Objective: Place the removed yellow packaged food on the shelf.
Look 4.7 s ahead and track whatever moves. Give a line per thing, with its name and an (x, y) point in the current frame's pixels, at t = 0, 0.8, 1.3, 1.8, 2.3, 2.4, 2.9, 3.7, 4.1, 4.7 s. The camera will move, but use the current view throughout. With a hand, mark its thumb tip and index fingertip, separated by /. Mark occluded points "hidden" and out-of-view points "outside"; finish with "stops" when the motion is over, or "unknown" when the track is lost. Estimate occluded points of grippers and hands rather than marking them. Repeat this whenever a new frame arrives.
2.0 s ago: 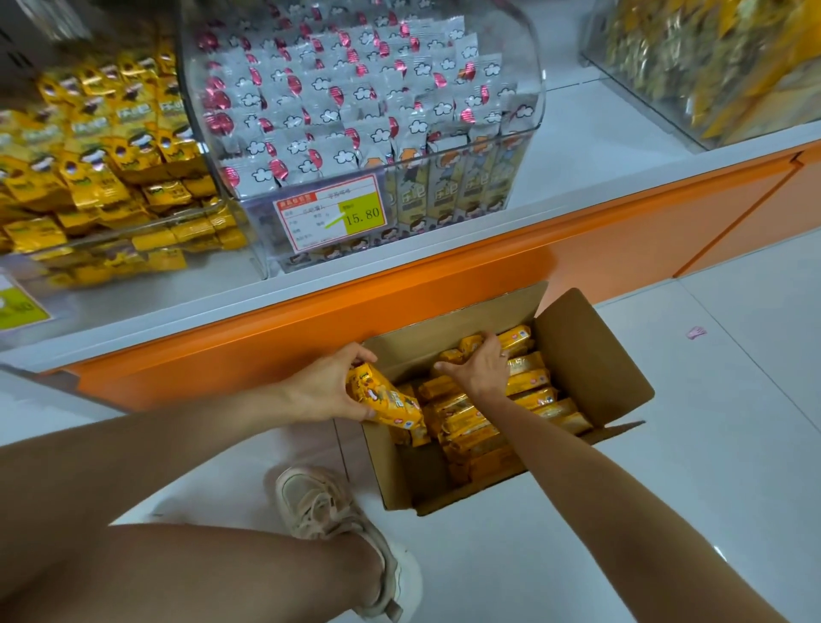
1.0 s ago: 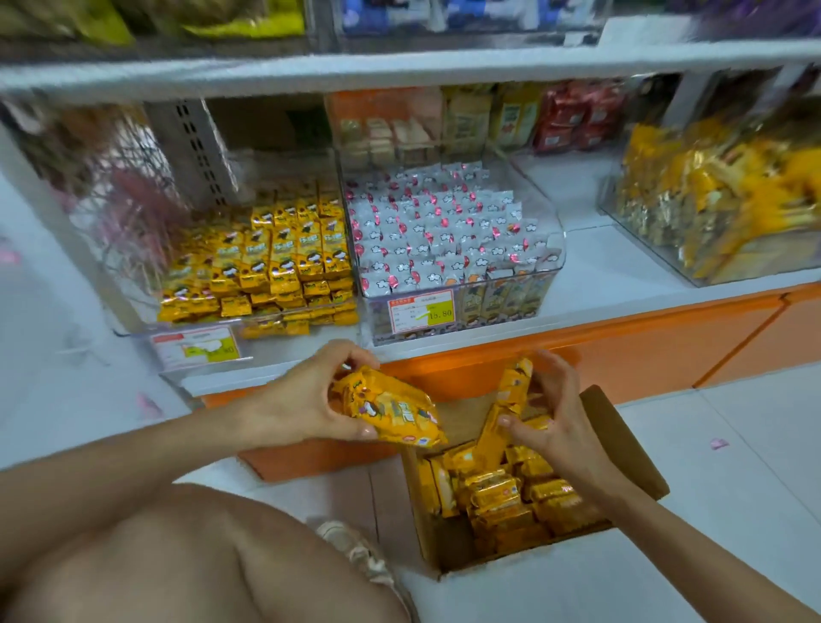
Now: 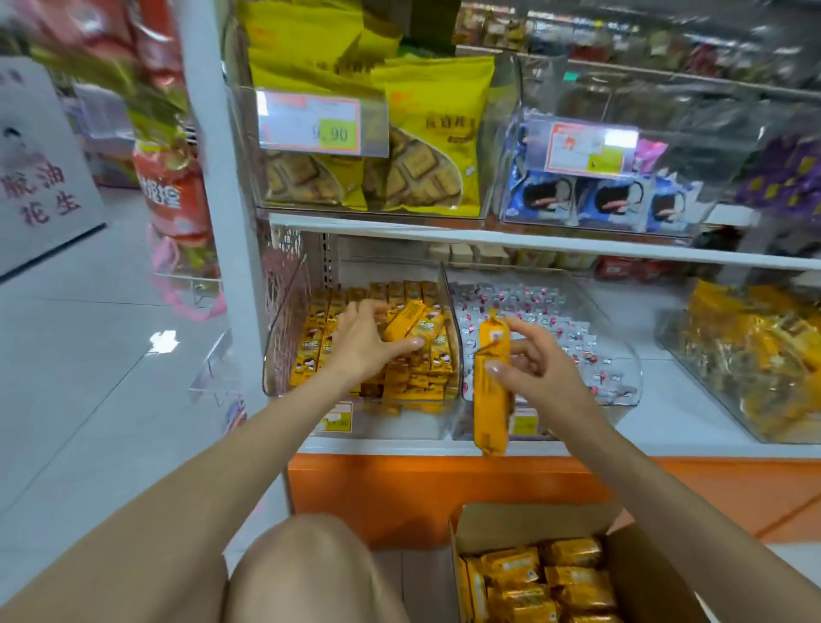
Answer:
yellow snack pack: (491, 385) (405, 298) (431, 318) (442, 308) (450, 308) (437, 310) (387, 299) (341, 296) hidden hidden
left hand: (419, 340)/(384, 306) (416, 338)/(401, 305) (405, 329)/(397, 308) (355, 299)/(340, 292) (365, 309)/(356, 300) (367, 303)/(363, 300) (380, 313)/(366, 304) (350, 303)/(332, 305) (379, 335)/(382, 309) (339, 318)/(321, 303)
right hand: (480, 362)/(497, 319) (407, 303)/(417, 286) (414, 303)/(418, 282) (434, 291)/(431, 276) (449, 299)/(441, 277) (441, 303)/(435, 279) (421, 314)/(423, 274) (431, 343)/(407, 322) (426, 336)/(417, 308) (405, 318)/(393, 271)

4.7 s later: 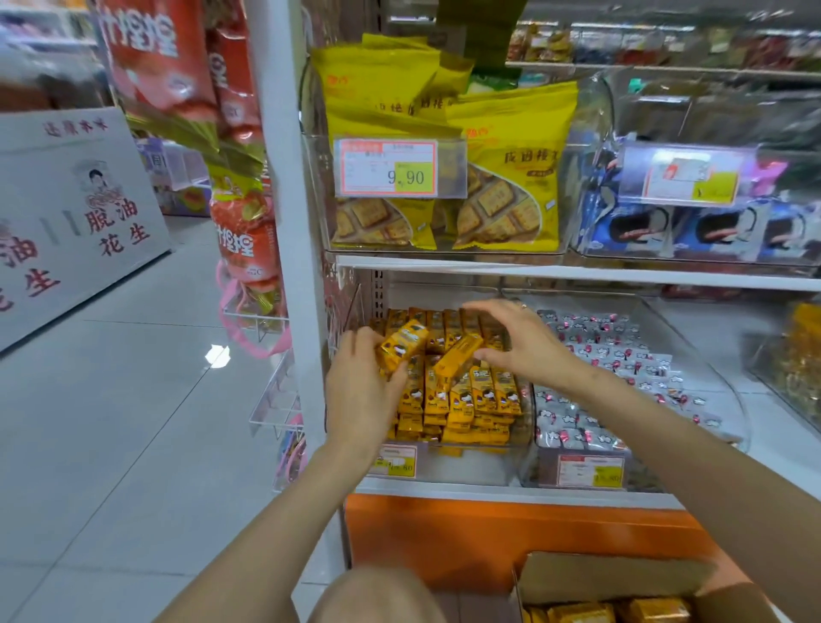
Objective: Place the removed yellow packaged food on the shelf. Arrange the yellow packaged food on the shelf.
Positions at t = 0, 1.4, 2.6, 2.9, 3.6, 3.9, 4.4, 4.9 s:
left hand: (403, 358)/(384, 342) (393, 390)/(391, 383) (372, 405)/(367, 403) (397, 410)/(397, 407) outside outside outside outside
right hand: (470, 355)/(456, 305) (447, 332)/(417, 331) (409, 356)/(373, 371) (433, 351)/(390, 350) outside outside outside outside

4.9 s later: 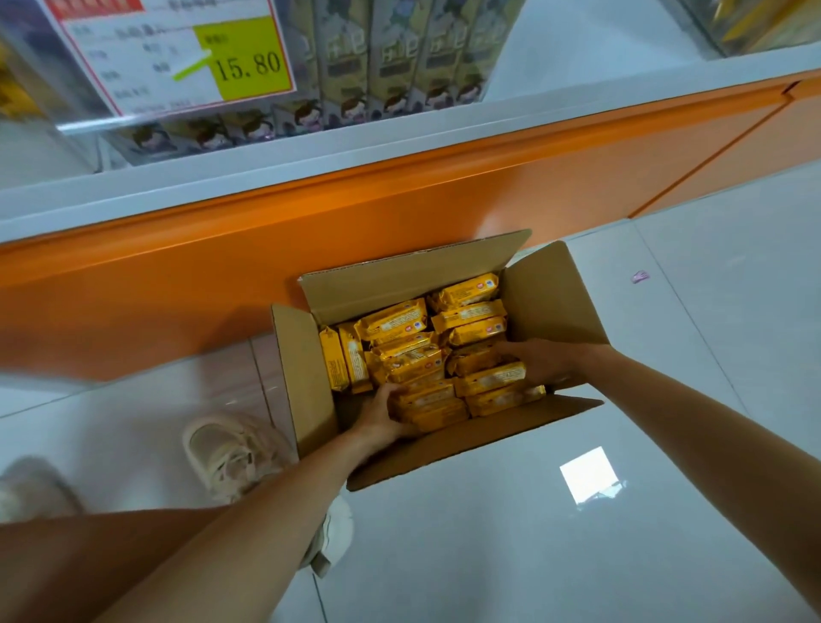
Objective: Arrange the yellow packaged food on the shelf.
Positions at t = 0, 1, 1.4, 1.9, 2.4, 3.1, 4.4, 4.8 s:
pair of yellow snack packs: (426, 402) (416, 364) hidden hidden hidden hidden hidden hidden
pair of yellow snack packs: (485, 370) (510, 350) (598, 199) hidden hidden outside outside outside
left hand: (424, 429)/(407, 388) (411, 384)/(399, 335) (182, 431)/(171, 155) unknown
right hand: (504, 398)/(479, 357) (533, 381)/(517, 327) (687, 318)/(598, 150) unknown

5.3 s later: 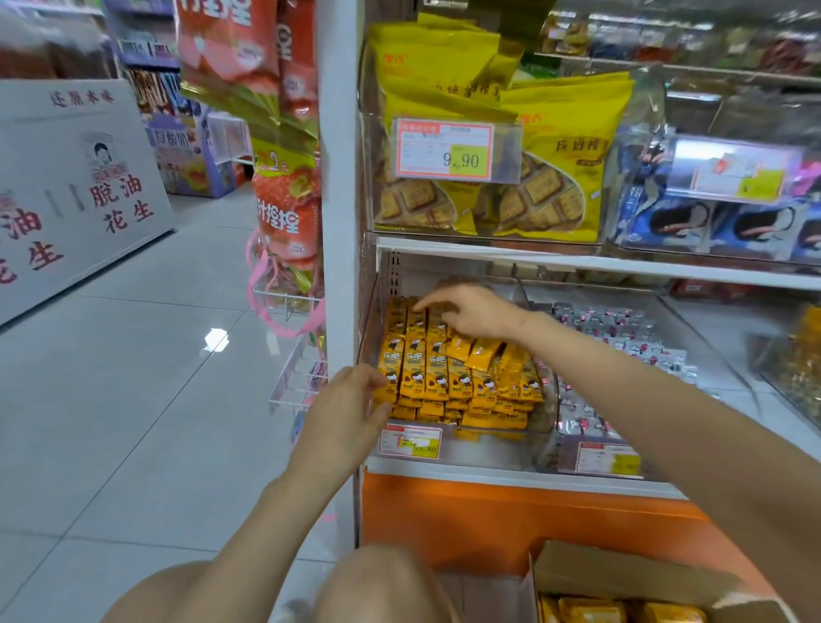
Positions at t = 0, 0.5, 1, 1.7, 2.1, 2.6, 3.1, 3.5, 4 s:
pair of yellow snack packs: (496, 356) (500, 352) (492, 346) (491, 348) (498, 343) (537, 320) (541, 340) (509, 363) (508, 366)
left hand: (386, 396)/(388, 376) (412, 404)/(401, 366) (380, 385)/(401, 355) (424, 376)/(428, 355) (434, 371)/(438, 352) (526, 369)/(484, 347) (498, 352)/(471, 339) (490, 372)/(458, 356) (465, 336)/(448, 314)
right hand: (447, 313)/(413, 308) (515, 358)/(473, 325) (507, 361)/(471, 319) (512, 363)/(480, 323) (514, 372)/(501, 323) (555, 317)/(534, 297) (557, 350)/(541, 330) (535, 354)/(520, 350) (532, 359)/(491, 319)

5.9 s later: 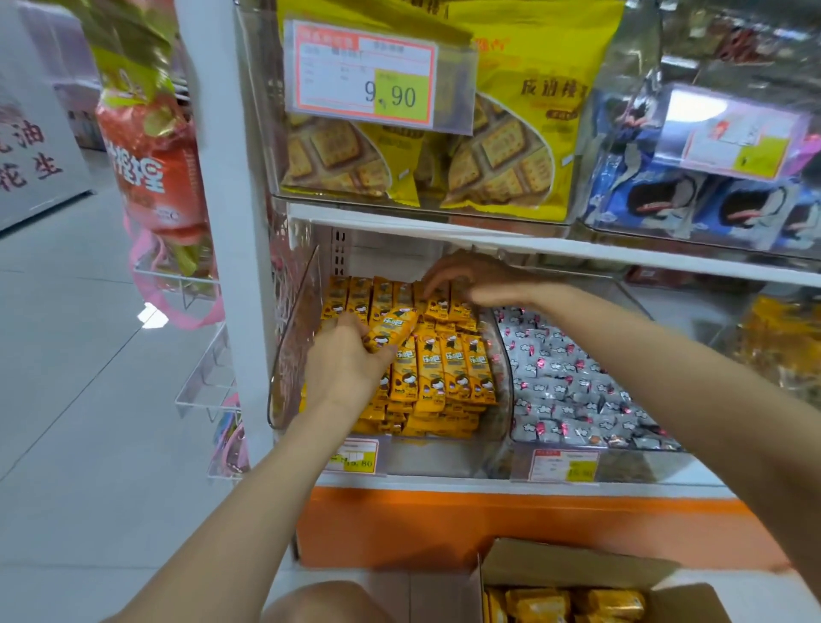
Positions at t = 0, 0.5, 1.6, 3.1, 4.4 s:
left hand: (393, 339)/(363, 328) (392, 335)/(366, 330) (447, 317)/(410, 282) outside outside/(610, 601)
right hand: (437, 302)/(414, 290) (444, 327)/(432, 302) (536, 382)/(525, 359) outside outside

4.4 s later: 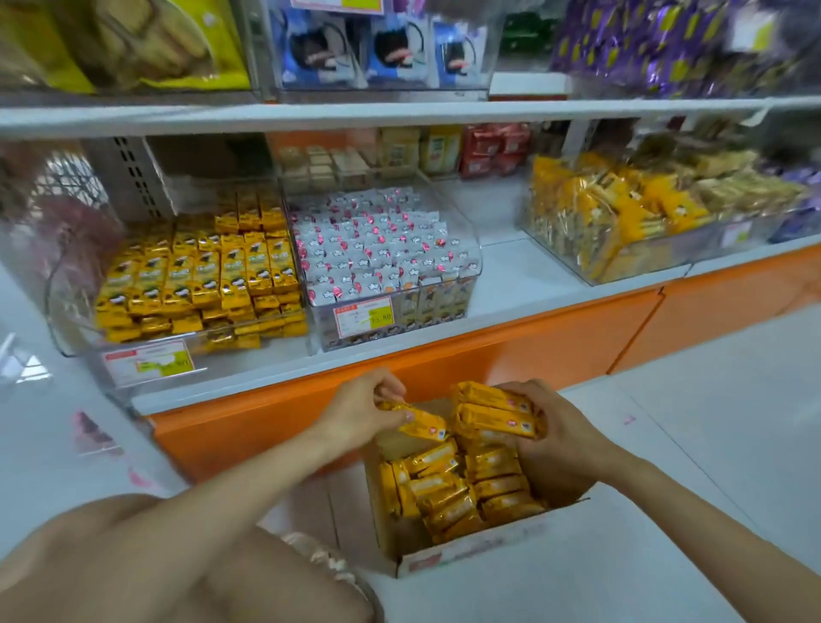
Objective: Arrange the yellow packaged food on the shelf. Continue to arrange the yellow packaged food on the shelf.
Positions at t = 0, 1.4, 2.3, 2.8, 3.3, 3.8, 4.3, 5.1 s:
yellow snack pack: (414, 420) (146, 260) (150, 245) (147, 240) (147, 236) (147, 236) (181, 244) (177, 246)
pair of yellow snack packs: (495, 412) (195, 250) (253, 250) (241, 258) (238, 260) (240, 261) (230, 264) (248, 254)
left hand: (412, 417)/(405, 395) (179, 280)/(157, 227) (154, 258)/(148, 248) (192, 269)/(166, 249) (209, 253)/(175, 252) (175, 249)/(167, 234) (179, 271)/(188, 243) (174, 254)/(154, 242)
right hand: (498, 440)/(495, 388) (217, 268)/(184, 223) (276, 248)/(260, 242) (247, 237)/(230, 240) (236, 249)/(215, 235) (243, 247)/(222, 235) (215, 262)/(195, 236) (255, 245)/(248, 214)

